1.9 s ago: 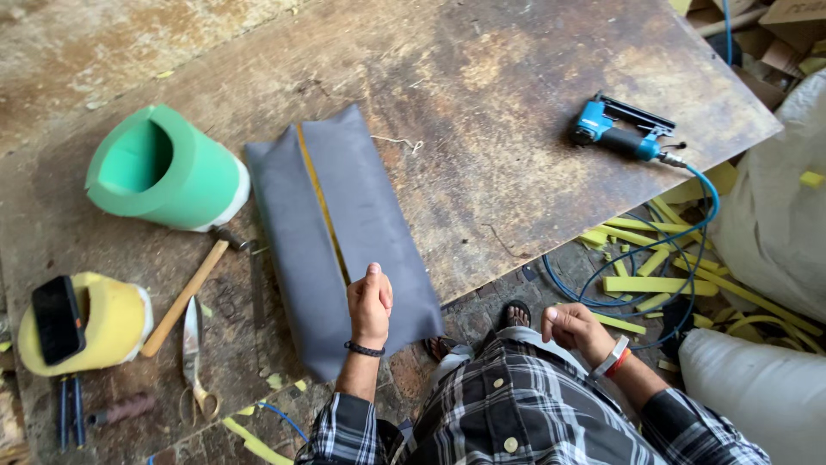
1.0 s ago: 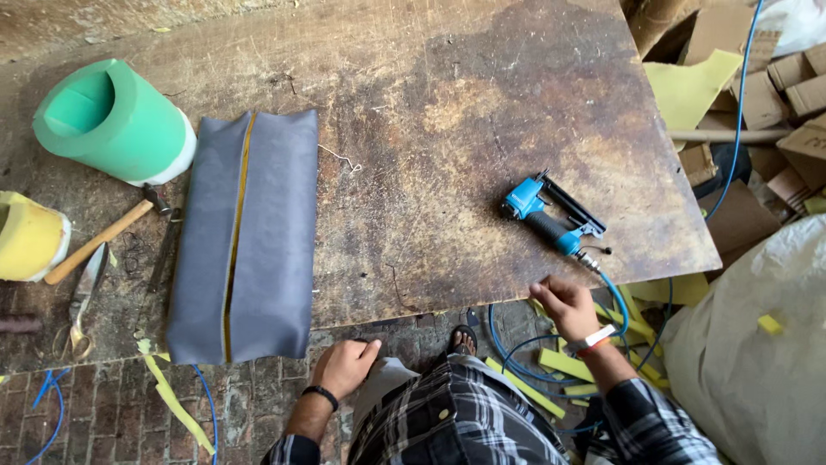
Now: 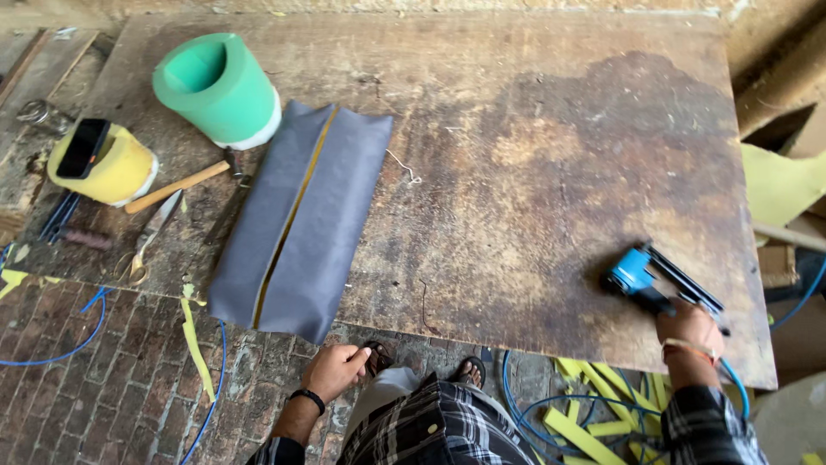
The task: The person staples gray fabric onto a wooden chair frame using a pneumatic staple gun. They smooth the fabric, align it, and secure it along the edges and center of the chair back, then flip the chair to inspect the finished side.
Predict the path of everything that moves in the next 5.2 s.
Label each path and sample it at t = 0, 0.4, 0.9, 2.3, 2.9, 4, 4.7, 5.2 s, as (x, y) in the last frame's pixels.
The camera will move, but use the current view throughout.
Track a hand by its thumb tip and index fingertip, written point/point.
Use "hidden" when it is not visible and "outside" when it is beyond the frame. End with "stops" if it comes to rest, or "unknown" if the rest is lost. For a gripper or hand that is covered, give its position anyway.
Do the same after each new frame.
blue pneumatic staple gun: (658, 284) (675, 313) stops
gray padded panel with gold stripe: (301, 217) (301, 217) (301, 217) (301, 217) (301, 217) (214, 164) (192, 171) (192, 171)
left hand: (368, 351)/(359, 374) (334, 318)/(335, 329) (381, 228)/(384, 218) (398, 203)/(377, 158) (394, 203)/(385, 159) (178, 148)/(169, 107) (279, 273)/(282, 270) (354, 305)/(366, 295)
right hand: (647, 307)/(662, 291) (445, 295)/(447, 286) (471, 248)/(477, 243) (541, 116)/(553, 116) (598, 268)/(591, 266) (426, 299)/(431, 290) (426, 339)/(432, 334) (433, 459)/(449, 440)

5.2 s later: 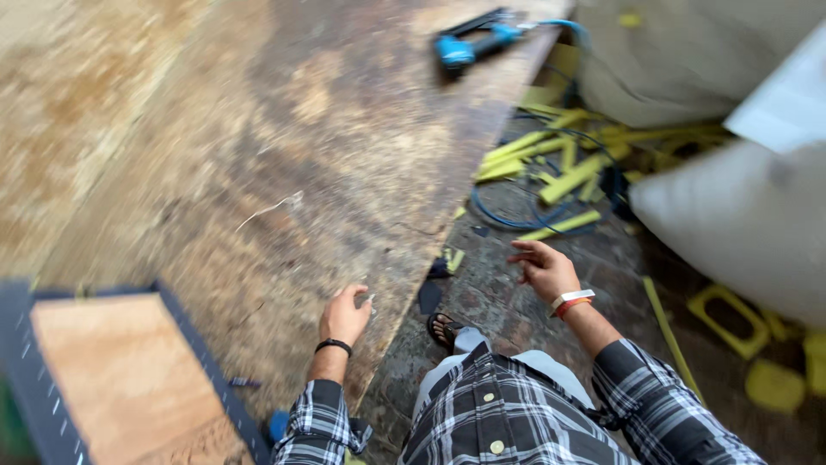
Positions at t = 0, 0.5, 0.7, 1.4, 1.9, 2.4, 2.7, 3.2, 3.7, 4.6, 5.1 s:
wooden chair frame with tufted gray upholstery: hidden outside outside outside outside outside outside outside outside outside (649, 316)
left hand: (365, 302)/(361, 288) (550, 362)/(562, 349) (611, 431)/(625, 421) outside outside outside outside outside outside outside/(486, 442) outside
right hand: (523, 264)/(511, 245) (703, 449)/(699, 435) outside outside outside outside outside outside outside outside (591, 122)/(574, 117)

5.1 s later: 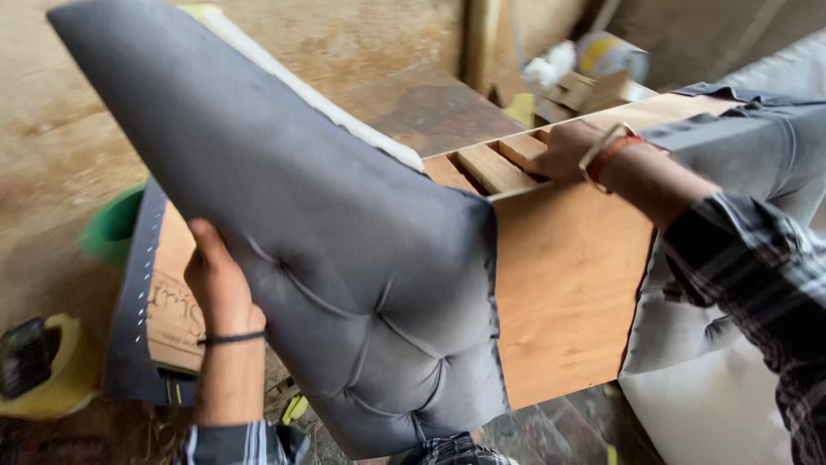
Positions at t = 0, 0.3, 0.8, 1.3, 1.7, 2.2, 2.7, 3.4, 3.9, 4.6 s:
blue pneumatic staple gun: hidden hidden hidden hidden (533, 162) (525, 165) (574, 138) (552, 151) (529, 131) (484, 103)
wooden chair frame with tufted gray upholstery: (542, 271) (471, 204) (443, 215) (445, 164) (451, 161) (434, 162) (428, 176) (421, 189) stops
left hand: (197, 222)/(226, 219) (170, 146)/(190, 162) (224, 171)/(223, 193) (502, 169)/(492, 163) (600, 190)/(594, 191) (596, 203)/(587, 197) (581, 200)/(578, 193) (475, 193)/(466, 182) (472, 209)/(463, 197) (416, 219)/(404, 209)
right hand: (551, 173)/(545, 174) (428, 115)/(431, 119) (396, 106)/(393, 104) (565, 173)/(563, 170) (525, 183)/(517, 180) (512, 185)/(507, 181) (579, 157)/(581, 156) (559, 174)/(560, 170) (545, 152)/(552, 144) (452, 143)/(453, 124)

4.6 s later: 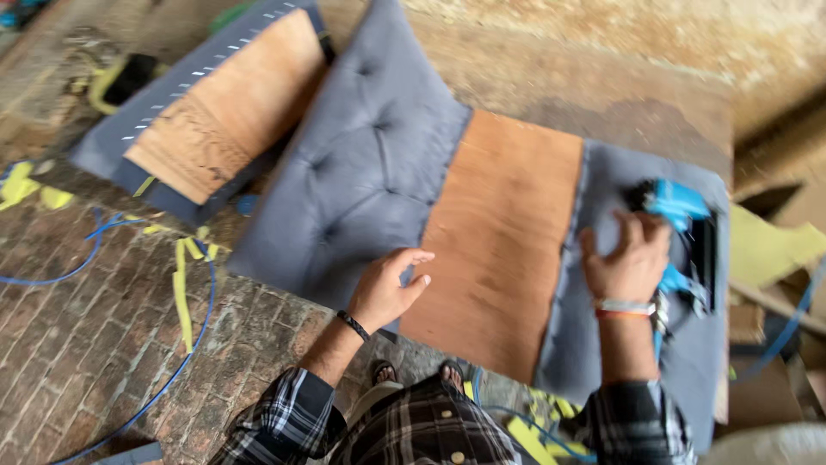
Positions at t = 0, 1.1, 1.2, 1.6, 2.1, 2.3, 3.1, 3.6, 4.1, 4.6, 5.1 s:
gray padded panel with gold stripe: (213, 114) (317, 144) (319, 139) (485, 256) (510, 248) (509, 242) (511, 249) (503, 233) (501, 236) (515, 227) (520, 222)
left hand: (427, 277)/(428, 254) (220, 202)/(222, 168) (234, 209)/(240, 163) (355, 260)/(363, 206) (488, 342)/(497, 285) (406, 283)/(403, 239) (409, 375)/(440, 320) (426, 323)/(435, 309) (393, 328)/(432, 277) (402, 312)/(441, 283) (400, 304)/(445, 280)
right hand: (585, 235)/(615, 217) (250, 147)/(268, 147) (283, 160)/(299, 169) (539, 301)/(536, 290) (567, 304)/(592, 289) (567, 296)/(592, 282) (560, 326)/(575, 314) (549, 376)/(539, 349) (533, 377)/(547, 318) (545, 389)/(554, 323) (544, 384)/(557, 324)

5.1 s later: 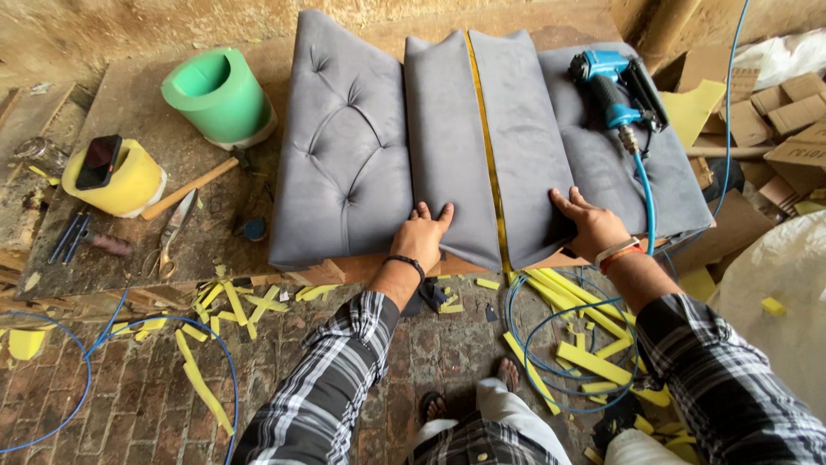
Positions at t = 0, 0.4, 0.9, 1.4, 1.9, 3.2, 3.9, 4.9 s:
gray padded panel with gold stripe: (487, 146) (484, 143) (479, 145) (482, 146) (483, 149) (486, 161) (484, 176) (476, 182)
left hand: (422, 240)/(450, 204) (417, 240)/(445, 204) (411, 242)/(438, 205) (410, 247)/(436, 213) (481, 245)/(462, 200) (480, 153)/(465, 124) (460, 130)/(456, 89) (457, 136)/(453, 81)
right hand: (564, 245)/(552, 190) (564, 240)/(552, 190) (562, 245)/(555, 203) (575, 242)/(554, 199) (583, 243)/(561, 202) (464, 100)/(471, 82) (466, 98)/(467, 50) (508, 213)/(506, 184)

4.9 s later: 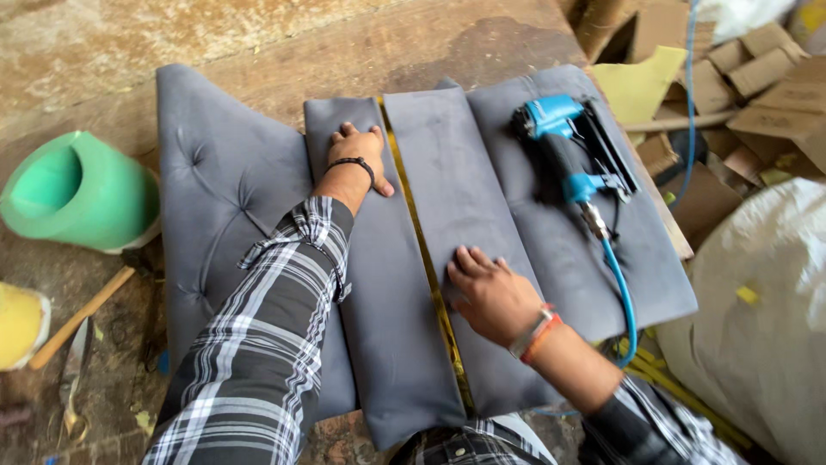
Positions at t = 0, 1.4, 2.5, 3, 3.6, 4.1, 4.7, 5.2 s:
blue pneumatic staple gun: (573, 149) (573, 149) (573, 149) (573, 149) (573, 149) (547, 120) (610, 301) (580, 386)
gray padded panel with gold stripe: (419, 258) (422, 234) (420, 236) (418, 226) (415, 219) (410, 217) (416, 219) (421, 224)
left hand: (388, 196)/(372, 125) (433, 325)/(448, 272) (395, 366)/(441, 280) (436, 356)/(437, 278) (449, 323)/(463, 263) (464, 317)/(451, 269) (475, 339)/(461, 290) (449, 312)/(462, 300)
right hand: (461, 305)/(454, 265) (523, 333)/(496, 277) (523, 332)/(496, 280) (521, 331)/(494, 278) (519, 318)/(494, 280) (530, 166)/(553, 132) (589, 352)/(605, 330) (557, 413)/(568, 430)

